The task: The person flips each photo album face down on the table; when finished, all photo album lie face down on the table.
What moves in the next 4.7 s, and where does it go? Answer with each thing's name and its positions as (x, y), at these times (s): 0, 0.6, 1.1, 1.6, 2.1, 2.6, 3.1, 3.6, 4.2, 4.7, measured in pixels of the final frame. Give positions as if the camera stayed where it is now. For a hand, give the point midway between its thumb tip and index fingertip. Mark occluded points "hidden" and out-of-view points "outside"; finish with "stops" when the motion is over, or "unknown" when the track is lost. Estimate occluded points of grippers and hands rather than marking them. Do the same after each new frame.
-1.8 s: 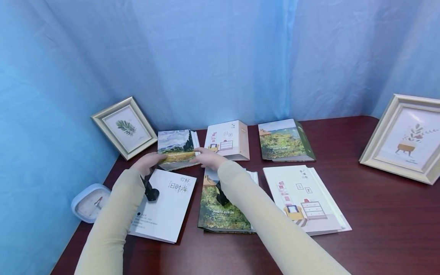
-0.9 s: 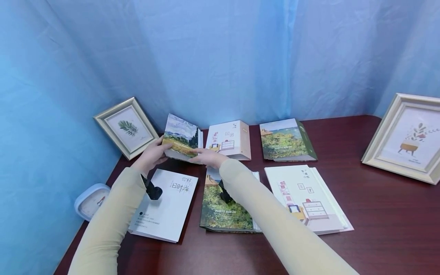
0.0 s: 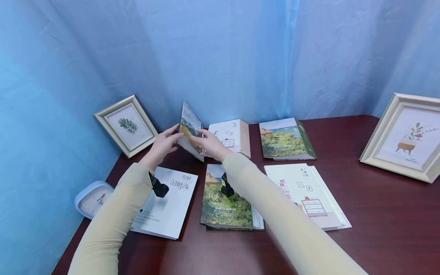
wheat field painting photo album: (191, 132) (197, 130) (197, 130) (193, 135) (189, 139) (186, 139) (183, 140) stops
left hand: (185, 128) (195, 132) (196, 130) (194, 136) (192, 145) (191, 148) (191, 146) (195, 150) (195, 152) (196, 142)
right hand: (197, 132) (200, 123) (204, 124) (203, 133) (202, 143) (203, 146) (202, 147) (204, 148) (207, 144) (212, 145)

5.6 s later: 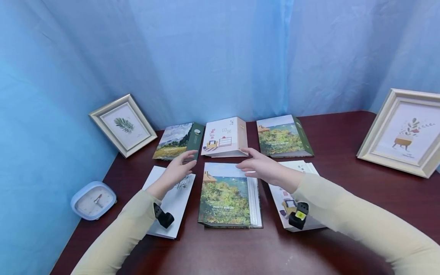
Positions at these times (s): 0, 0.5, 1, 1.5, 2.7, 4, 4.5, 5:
green coastal painting photo album: (229, 195) (229, 195) (228, 194) (228, 195) (224, 191) (212, 189) stops
left hand: (201, 155) (208, 164) (214, 171) (217, 174) (213, 172) (203, 163) (205, 159) (210, 160)
right hand: (243, 157) (251, 173) (245, 181) (244, 191) (234, 189) (221, 187) (217, 174) (219, 166)

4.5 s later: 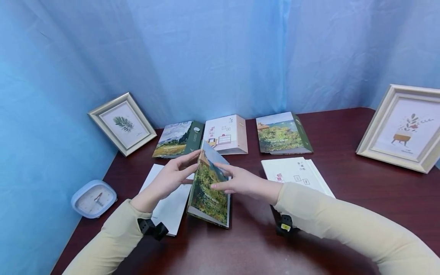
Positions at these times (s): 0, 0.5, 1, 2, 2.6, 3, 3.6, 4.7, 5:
green coastal painting photo album: (210, 186) (211, 184) (214, 184) (227, 184) (233, 185) (229, 186) (220, 189) stops
left hand: (204, 157) (209, 158) (215, 163) (225, 177) (235, 185) (235, 189) (235, 196) (241, 199) (242, 201)
right hand: (216, 171) (219, 164) (223, 166) (239, 167) (246, 167) (246, 169) (243, 176) (248, 178) (252, 173)

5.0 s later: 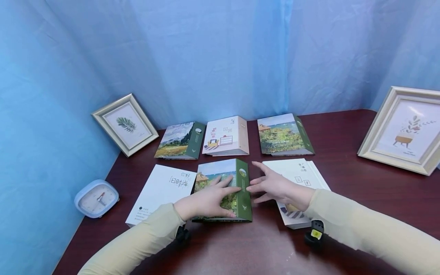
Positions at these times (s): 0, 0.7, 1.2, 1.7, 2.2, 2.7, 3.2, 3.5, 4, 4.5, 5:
white and pink illustrated photo album: (303, 192) (303, 192) (303, 192) (303, 192) (303, 192) (303, 192) (304, 193) (303, 193) (298, 192) (288, 185) (279, 182)
left hand: (243, 201) (244, 182) (252, 172) (262, 168) (274, 168) (281, 172) (284, 177) (286, 179) (285, 177) (281, 170) (274, 163)
right hand: (254, 173) (269, 169) (291, 168) (305, 169) (317, 172) (319, 177) (320, 179) (320, 179) (315, 180) (301, 178) (292, 177)

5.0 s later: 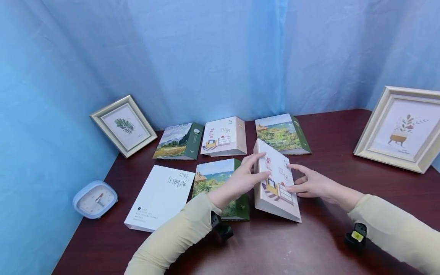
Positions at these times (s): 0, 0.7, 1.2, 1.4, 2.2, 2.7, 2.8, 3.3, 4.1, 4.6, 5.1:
white and pink illustrated photo album: (276, 181) (257, 178) (256, 176) (257, 176) (267, 178) (278, 178) (279, 178) (283, 180) (288, 181) (292, 184) (294, 186)
left hand: (271, 162) (258, 155) (259, 153) (260, 155) (265, 162) (273, 174) (274, 175) (282, 176) (292, 184) (300, 190) (306, 195)
right hand: (289, 176) (269, 170) (267, 164) (269, 154) (277, 157) (287, 159) (288, 159) (293, 159) (300, 161) (305, 164) (311, 170)

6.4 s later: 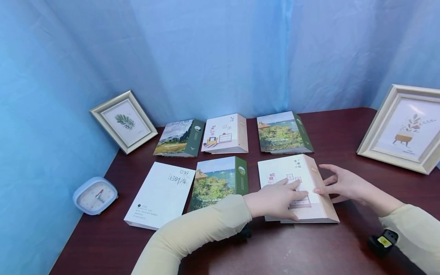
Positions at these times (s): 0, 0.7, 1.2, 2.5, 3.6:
left hand: (307, 206) (296, 195) (273, 180) (197, 168) (157, 184)
right hand: (320, 177) (315, 172) (301, 167) (236, 162) (192, 175)

